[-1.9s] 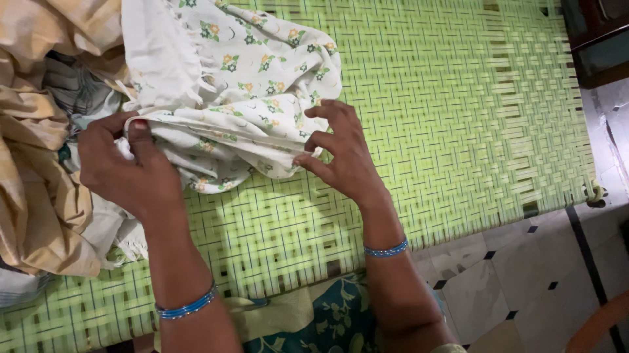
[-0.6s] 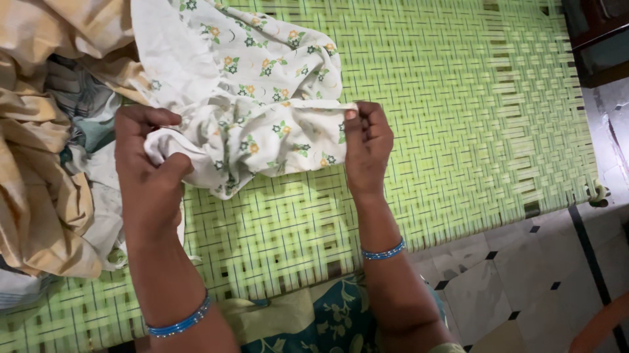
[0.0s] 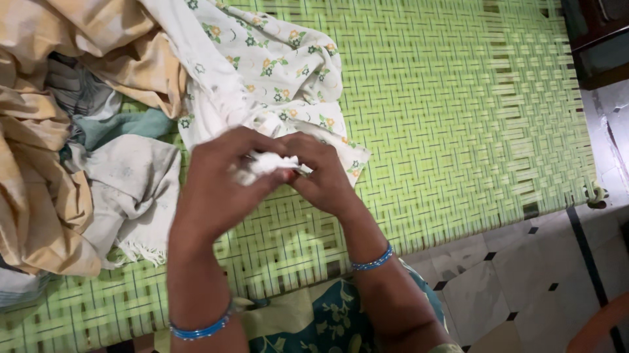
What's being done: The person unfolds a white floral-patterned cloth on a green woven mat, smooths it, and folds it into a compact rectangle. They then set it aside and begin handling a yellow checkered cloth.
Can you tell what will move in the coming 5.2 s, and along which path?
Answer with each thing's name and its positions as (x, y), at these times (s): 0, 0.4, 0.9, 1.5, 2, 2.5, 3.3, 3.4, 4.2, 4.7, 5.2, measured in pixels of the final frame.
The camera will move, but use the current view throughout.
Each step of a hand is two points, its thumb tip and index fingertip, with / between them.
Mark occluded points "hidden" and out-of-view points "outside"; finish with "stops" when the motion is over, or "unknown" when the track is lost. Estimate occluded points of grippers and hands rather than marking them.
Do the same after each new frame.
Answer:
white floral-patterned cloth: (260, 98) (261, 101) (260, 107) (260, 111) (262, 111) (260, 112) (261, 110) (262, 110) (263, 113) (269, 117) (243, 122)
left hand: (278, 171)/(273, 151) (200, 122)/(189, 119) (206, 142)/(198, 133) (237, 147)/(217, 133) (227, 146)/(214, 135) (222, 150)/(213, 128) (239, 142)/(237, 119) (238, 138)/(222, 121) (218, 132)/(206, 108) (243, 107)/(216, 86) (108, 121)/(114, 93)
right hand: (275, 175)/(273, 154) (268, 199)/(277, 180) (276, 226)/(265, 218) (265, 224)/(254, 203) (259, 168)/(273, 157) (264, 164)/(275, 160) (261, 168)/(259, 138) (260, 175)/(249, 152) (279, 182)/(255, 159) (308, 206)/(277, 198) (318, 194)/(294, 190)

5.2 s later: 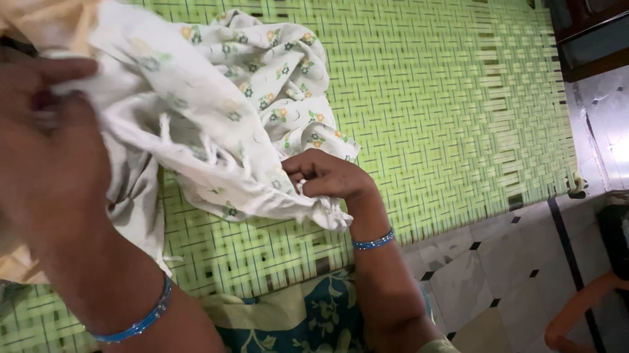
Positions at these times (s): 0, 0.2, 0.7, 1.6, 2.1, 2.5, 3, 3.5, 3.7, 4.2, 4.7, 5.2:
white floral-patterned cloth: (231, 118) (237, 121) (244, 122) (256, 121) (253, 122) (243, 120) (241, 122) (237, 116) (238, 122) (246, 123) (262, 119) (265, 122)
left hand: (84, 118)/(90, 87) (119, 129)/(121, 103) (213, 99)/(157, 83) (161, 82)/(137, 74) (182, 113)/(169, 81) (130, 116)/(131, 95) (127, 110)/(87, 117) (127, 109)/(88, 80) (103, 108)/(84, 91) (141, 116)/(148, 104) (232, 74)/(150, 37) (245, 85)/(245, 59)
right hand: (310, 192)/(286, 188) (288, 197)/(256, 182) (263, 213)/(233, 195) (272, 199)/(276, 189) (279, 205)/(274, 197) (280, 202)/(261, 194) (281, 203)/(262, 194) (280, 205)/(258, 188) (279, 200)/(261, 188) (283, 201)/(269, 191) (271, 206)/(262, 192) (278, 196)/(275, 189)

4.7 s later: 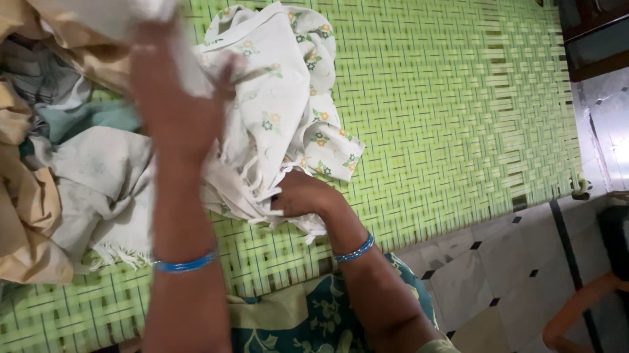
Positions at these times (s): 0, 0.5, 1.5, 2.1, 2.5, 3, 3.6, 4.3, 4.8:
white floral-patterned cloth: (260, 118) (264, 121) (262, 132) (263, 134) (260, 131) (256, 132) (262, 133) (257, 124) (259, 118)
left hand: (230, 71)/(146, 33) (244, 83)/(244, 56) (244, 145)/(238, 119) (265, 170)/(269, 122) (228, 138)/(207, 88) (246, 126)/(227, 99) (259, 147)/(259, 120) (284, 160)/(277, 125) (283, 170)/(286, 127)
right hand: (270, 206)/(260, 192) (277, 196)/(273, 189) (307, 120)/(288, 116) (284, 127)/(275, 118) (322, 122)/(331, 89) (275, 161)/(254, 131) (293, 122)/(293, 113) (295, 135)/(298, 118) (299, 136)/(294, 115)

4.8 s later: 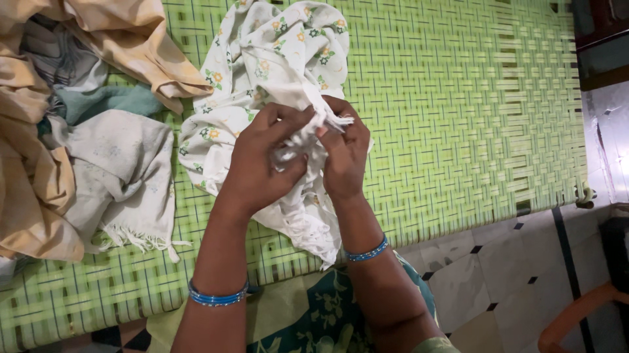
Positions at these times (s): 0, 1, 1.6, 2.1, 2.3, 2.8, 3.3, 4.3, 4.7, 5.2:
white floral-patterned cloth: (280, 106) (276, 125) (280, 125) (280, 128) (279, 127) (280, 124) (278, 121) (248, 136) (238, 147) (231, 146)
left hand: (301, 160)/(307, 117) (244, 127)/(255, 109) (246, 121)/(244, 114) (251, 137)/(264, 126) (237, 148)/(249, 127) (268, 171)/(262, 157) (309, 186)/(297, 120) (192, 153)/(207, 140) (207, 226)/(238, 207) outside
right hand: (319, 126)/(315, 105) (334, 144)/(324, 146) (317, 173)/(306, 175) (300, 204)/(295, 212) (314, 177)/(301, 181) (335, 147)/(330, 137) (308, 137)/(288, 129) (224, 214)/(211, 170) (281, 127)/(264, 115) (305, 135)/(299, 115)

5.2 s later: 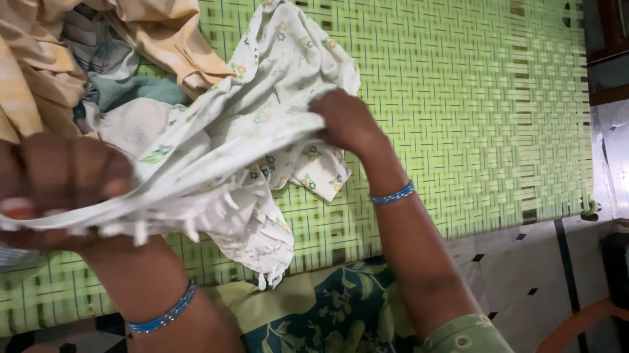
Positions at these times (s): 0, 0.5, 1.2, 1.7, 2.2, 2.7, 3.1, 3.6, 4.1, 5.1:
white floral-patterned cloth: (251, 142) (239, 153) (225, 139) (232, 143) (234, 142) (233, 141) (230, 143) stops
left hand: (2, 208)/(34, 204) outside/(14, 205) (73, 112)/(85, 103) (90, 99)/(85, 85) (99, 99)/(74, 76) (72, 111)/(41, 95) (78, 112)/(44, 98) (86, 107)/(52, 95) (85, 107)/(39, 82) (75, 108)/(24, 90)
right hand: (317, 136)/(312, 116) (244, 93)/(234, 72) (347, 104)/(344, 103) (322, 126)/(323, 121) (319, 125)/(320, 118) (319, 127)/(320, 120) (310, 130)/(308, 124) (268, 171)/(267, 159) (291, 154)/(299, 131) (304, 148)/(305, 137)

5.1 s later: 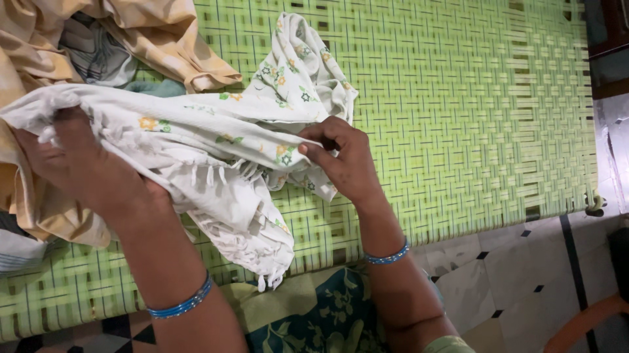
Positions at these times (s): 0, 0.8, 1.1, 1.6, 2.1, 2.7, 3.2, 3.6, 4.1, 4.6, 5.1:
white floral-patterned cloth: (224, 147) (221, 150) (222, 151) (257, 143) (250, 130) (216, 148) (215, 147) (216, 150) (228, 123) (240, 142) (245, 151)
left hand: (68, 113)/(17, 95) (6, 137)/(16, 94) (19, 135)/(44, 113) (291, 175)/(290, 124) (158, 101)/(150, 92) (22, 117)/(14, 130) (17, 119)/(23, 135) (39, 111)/(24, 114) (284, 157)/(292, 140) (277, 137)/(280, 130) (263, 138)/(258, 112)
right hand: (301, 149)/(302, 139) (322, 130)/(324, 120) (318, 129)/(314, 118) (296, 145)/(294, 137) (293, 157)/(308, 139) (316, 152)/(329, 138) (333, 132)/(339, 110) (316, 131)/(322, 105) (330, 118)/(324, 116) (310, 142)/(310, 99) (323, 127)/(320, 117)

